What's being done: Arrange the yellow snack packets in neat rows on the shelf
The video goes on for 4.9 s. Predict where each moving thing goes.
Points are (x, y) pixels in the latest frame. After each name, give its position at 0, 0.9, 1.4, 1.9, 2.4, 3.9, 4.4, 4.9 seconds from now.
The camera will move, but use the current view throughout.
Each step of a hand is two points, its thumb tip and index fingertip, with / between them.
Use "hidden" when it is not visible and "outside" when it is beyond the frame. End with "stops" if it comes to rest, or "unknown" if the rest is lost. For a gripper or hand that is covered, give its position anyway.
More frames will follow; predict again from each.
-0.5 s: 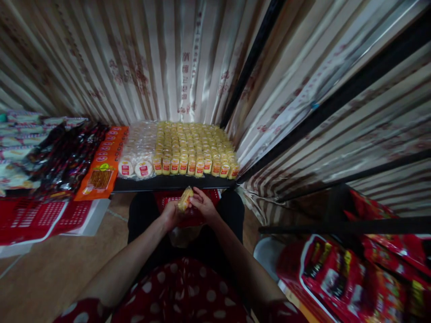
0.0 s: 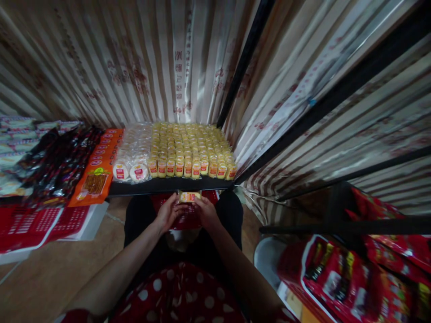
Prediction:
small yellow snack packet with red label: (190, 197) (207, 171) stops
left hand: (179, 195)/(183, 196) (207, 174)/(209, 166) (201, 181)/(205, 171) (203, 181)/(206, 173) (196, 181)/(200, 173) (163, 173)/(161, 166) (163, 173)/(157, 163) (164, 177)/(162, 167)
right hand: (194, 197)/(194, 197) (207, 181)/(210, 172) (206, 179)/(211, 173) (207, 179)/(207, 173) (206, 178)/(203, 173) (200, 175)/(200, 172) (202, 175)/(200, 172) (205, 179)/(200, 175)

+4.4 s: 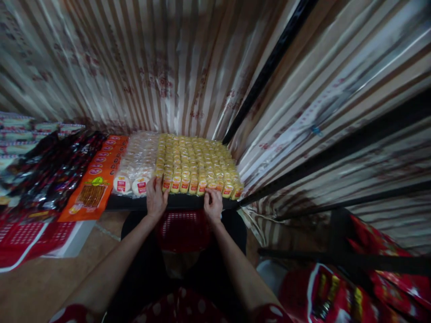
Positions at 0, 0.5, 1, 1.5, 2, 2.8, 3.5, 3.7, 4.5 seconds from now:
left hand: (167, 189)/(162, 178) (168, 194)/(167, 183) (173, 201)/(175, 192) (172, 203)/(176, 195) (171, 206)/(176, 198) (188, 209)/(195, 202) (168, 213)/(175, 204) (166, 212)/(173, 203) (167, 215)/(174, 207)
right hand: (208, 194)/(205, 190) (211, 199)/(206, 194) (212, 198)/(207, 194) (212, 199)/(210, 189) (229, 193)/(243, 191) (226, 188)/(240, 185) (223, 195)/(239, 189) (214, 198)/(225, 188) (208, 202)/(208, 189)

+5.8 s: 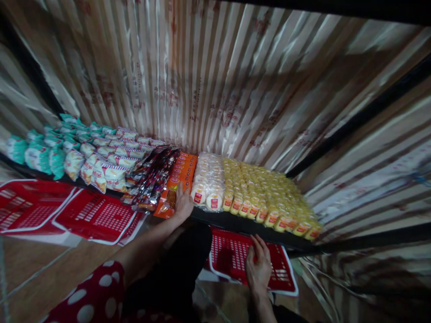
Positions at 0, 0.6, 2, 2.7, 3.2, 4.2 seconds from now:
left hand: (189, 195)/(189, 187) (183, 198)/(182, 187) (188, 202)/(186, 188) (188, 198)/(185, 185) (185, 198)/(183, 186) (85, 281)/(106, 264)
right hand: (251, 247)/(250, 237) (193, 188)/(191, 180) (175, 166)/(179, 162) (179, 165)/(179, 160) (178, 195)/(180, 188) (82, 265)/(105, 250)

